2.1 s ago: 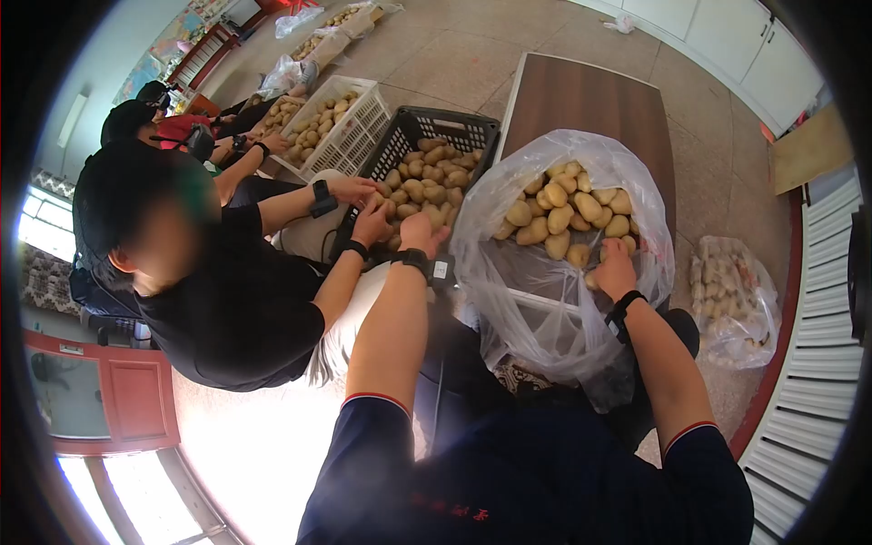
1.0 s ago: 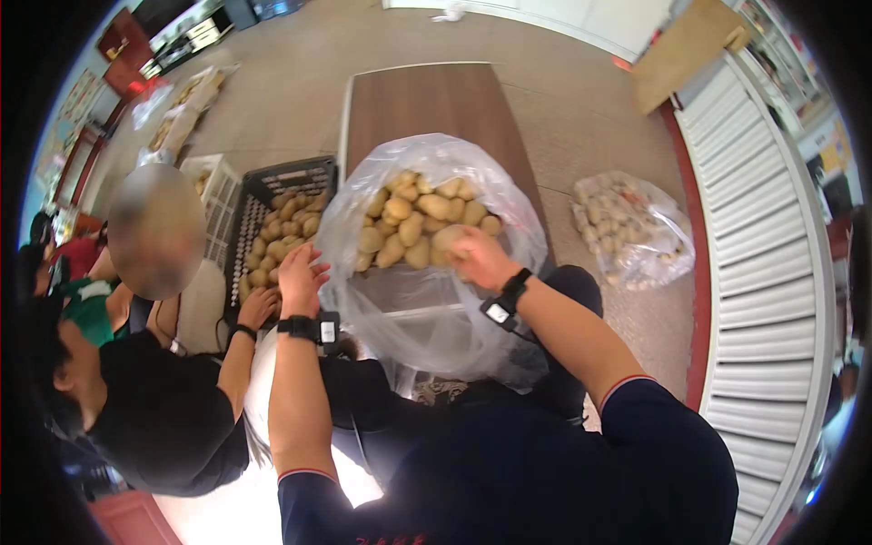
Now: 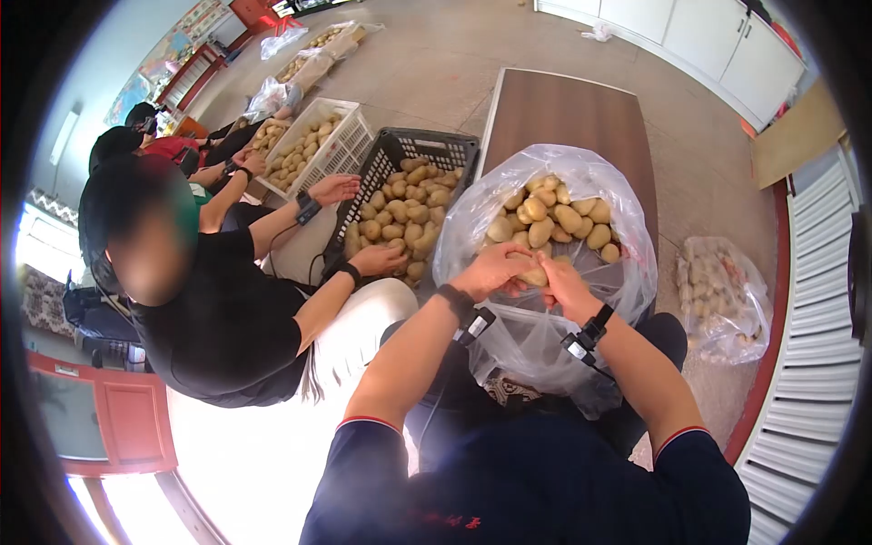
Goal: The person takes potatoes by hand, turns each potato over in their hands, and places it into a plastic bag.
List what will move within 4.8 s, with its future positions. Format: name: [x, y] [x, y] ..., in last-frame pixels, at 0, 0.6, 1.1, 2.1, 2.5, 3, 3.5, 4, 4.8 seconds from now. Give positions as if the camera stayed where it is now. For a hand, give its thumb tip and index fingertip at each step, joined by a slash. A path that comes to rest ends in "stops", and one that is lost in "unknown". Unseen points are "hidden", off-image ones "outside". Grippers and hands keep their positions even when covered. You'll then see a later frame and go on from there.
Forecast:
long yellow potato: [530, 270] [495, 229] [426, 230] hidden hidden hidden hidden hidden hidden
small yellow potato: hidden [578, 289] [580, 289] [557, 274] [532, 280] [504, 258] [461, 228] [422, 230] [414, 238]
left hand: [533, 260]/[533, 259] [480, 218]/[484, 219] [422, 228]/[424, 223] [418, 220]/[420, 221] [468, 223]/[471, 225] [502, 236]/[509, 246] [458, 214]/[468, 216] [414, 220]/[417, 217] [409, 236]/[407, 224]
right hand: [541, 255]/[537, 278] [584, 275]/[588, 267] [576, 292]/[584, 281] [553, 279]/[552, 266] [530, 277]/[528, 279] [508, 254]/[503, 243] [539, 255]/[539, 228] [540, 253]/[539, 228] [547, 258]/[545, 238]

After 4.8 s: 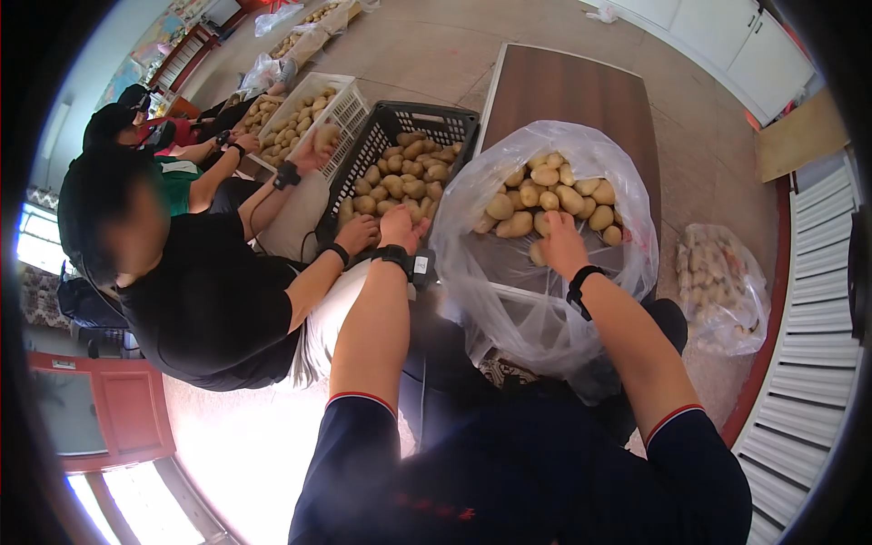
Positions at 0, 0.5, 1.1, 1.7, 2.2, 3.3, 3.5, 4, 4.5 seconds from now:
plump yellow potato: [544, 222] [545, 223] [545, 232] [558, 233] [522, 241] [428, 199] [417, 206] [412, 215] hidden
left hand: [405, 212]/[404, 200] [404, 199]/[409, 200] [438, 192]/[436, 186] [491, 201]/[491, 202] [513, 217]/[512, 222] [412, 191]/[422, 191] [404, 197]/[412, 196] [407, 208]/[414, 205] [408, 202]/[408, 198]
right hand: [548, 238]/[547, 218] [549, 238]/[544, 219] [555, 244]/[558, 229] [562, 246]/[567, 224] [525, 239]/[521, 245] [536, 268]/[525, 252] [539, 273]/[526, 253] [542, 273]/[531, 253] [542, 275]/[535, 253]

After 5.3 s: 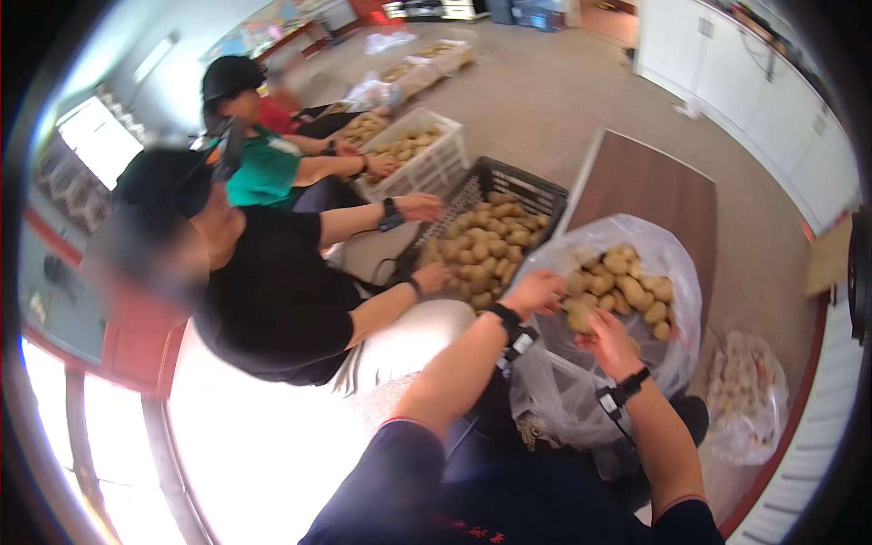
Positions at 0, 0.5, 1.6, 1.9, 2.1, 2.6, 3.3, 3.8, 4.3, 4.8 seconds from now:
oblong yellow potato: [582, 319] [579, 315] [499, 265] [497, 270] [491, 271] hidden hidden hidden hidden hidden
oval yellow potato: hidden hidden hidden [624, 348] [623, 344] [599, 341] [577, 328] [553, 295] [495, 261] [489, 257]
left hand: [563, 279]/[564, 284] [582, 304]/[581, 304] [500, 274]/[496, 259] [493, 268]/[495, 262] [485, 270]/[486, 264] [497, 265]/[489, 270] [557, 282]/[555, 289] [558, 272]/[564, 285] [489, 248]/[494, 254] [495, 257]/[492, 261]
right hand: [591, 316]/[583, 310] [593, 308]/[586, 319] [624, 361]/[627, 341] [620, 356]/[629, 339] [615, 350]/[630, 336] [599, 339]/[596, 343] [587, 317]/[576, 333] [581, 322]/[577, 327] [605, 358]/[627, 356] [627, 343]/[629, 342]

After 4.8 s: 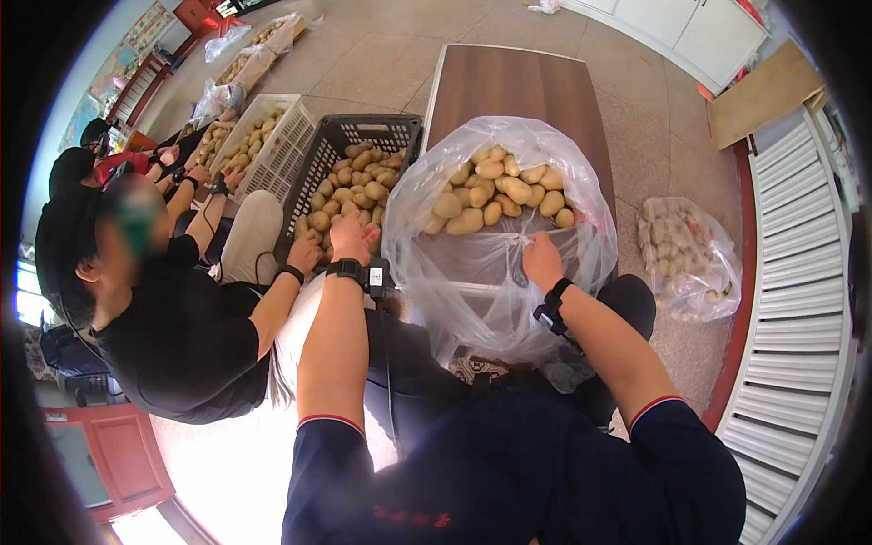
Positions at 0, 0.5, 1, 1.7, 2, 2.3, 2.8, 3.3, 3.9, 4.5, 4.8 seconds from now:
round pale potato: hidden hidden hidden hidden hidden hidden hidden hidden [544, 222] [535, 242] [533, 250]
left hand: [355, 209]/[356, 214] [362, 207]/[361, 208] [372, 198]/[375, 198] [433, 204]/[437, 207] [429, 190]/[429, 188] [431, 185]/[432, 184] [435, 188]/[436, 187] [439, 189]/[441, 192] [673, 349]/[700, 318] unknown
right hand: [529, 243]/[532, 241] [515, 247]/[526, 251] [513, 271]/[520, 273] [537, 169]/[530, 143] [561, 142]/[566, 114] [557, 157]/[562, 145] [562, 234]/[564, 236] [527, 235]/[523, 237] [547, 235]/[552, 209] [543, 254]/[536, 227] [547, 253]/[539, 238]

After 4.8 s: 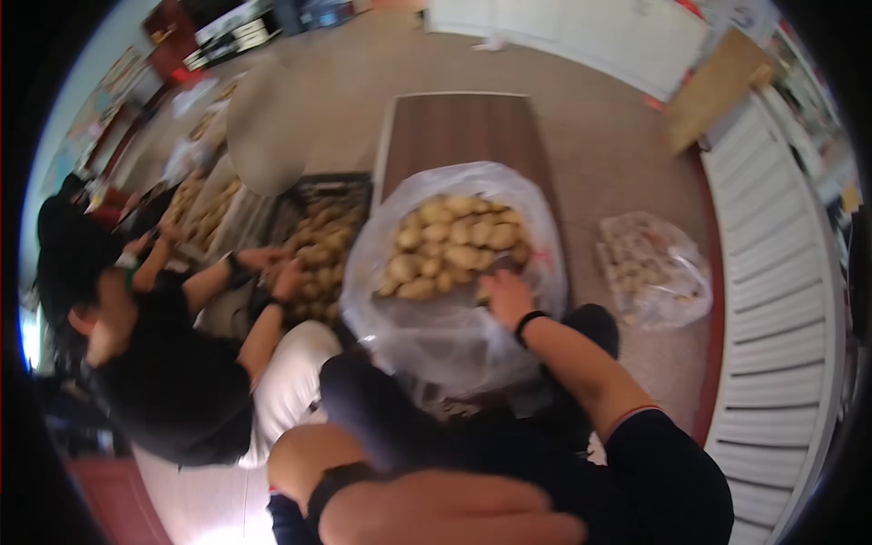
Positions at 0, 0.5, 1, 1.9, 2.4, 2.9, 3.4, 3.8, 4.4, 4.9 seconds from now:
round pale potato: [484, 294] [482, 280] [431, 285] [332, 259] [317, 275] hidden hidden hidden hidden hidden
small round potato: hidden hidden hidden hidden hidden [468, 286] [439, 295] [405, 285] [361, 268] [329, 267]
left hand: outside [420, 417]/[437, 395] [424, 259]/[426, 264] [319, 256]/[327, 253] [323, 266]/[318, 269] [318, 263]/[320, 261] [375, 257]/[381, 258] [397, 262]/[406, 268] [359, 252]/[368, 252] [323, 257]/[329, 260]
right hand: [497, 295]/[488, 282] [484, 291]/[489, 269] [430, 290]/[431, 293] [499, 300]/[496, 282] [495, 292]/[493, 276] [465, 290]/[462, 278] [439, 287]/[444, 302] [410, 282]/[411, 291] [503, 258]/[508, 248] [526, 263]/[537, 250]

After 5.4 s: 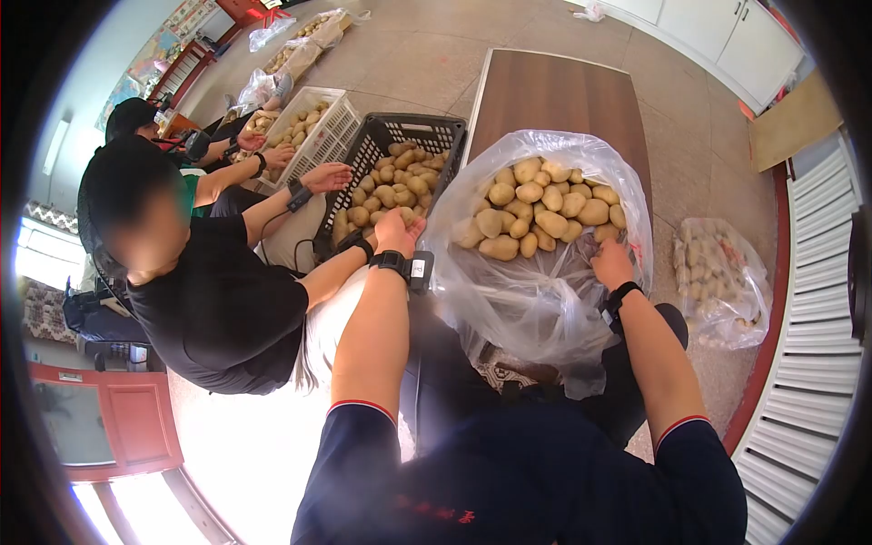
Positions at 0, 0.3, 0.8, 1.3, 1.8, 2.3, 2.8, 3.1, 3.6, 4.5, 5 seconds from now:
brownish potato: [606, 234] [606, 234] [573, 251] [525, 249] [527, 244] [523, 242] [525, 241] [541, 231] [546, 304] hidden hidden
left hand: [400, 207]/[404, 207] [398, 210]/[401, 208] [405, 202]/[405, 201] [450, 199]/[451, 194] [522, 241]/[526, 227] [518, 238]/[522, 221] [517, 238]/[523, 222] [518, 242]/[518, 227] [472, 205]/[478, 208] [442, 196]/[457, 201] [450, 196]/[466, 202]
right hand: [597, 259]/[604, 250] [583, 258]/[591, 244] [573, 252]/[569, 238] [551, 241]/[535, 237] [538, 245]/[528, 234] [531, 244]/[525, 228] [535, 241]/[527, 228] [533, 244]/[523, 236] [534, 299]/[535, 313] [546, 276]/[542, 276] [539, 283]/[539, 280]

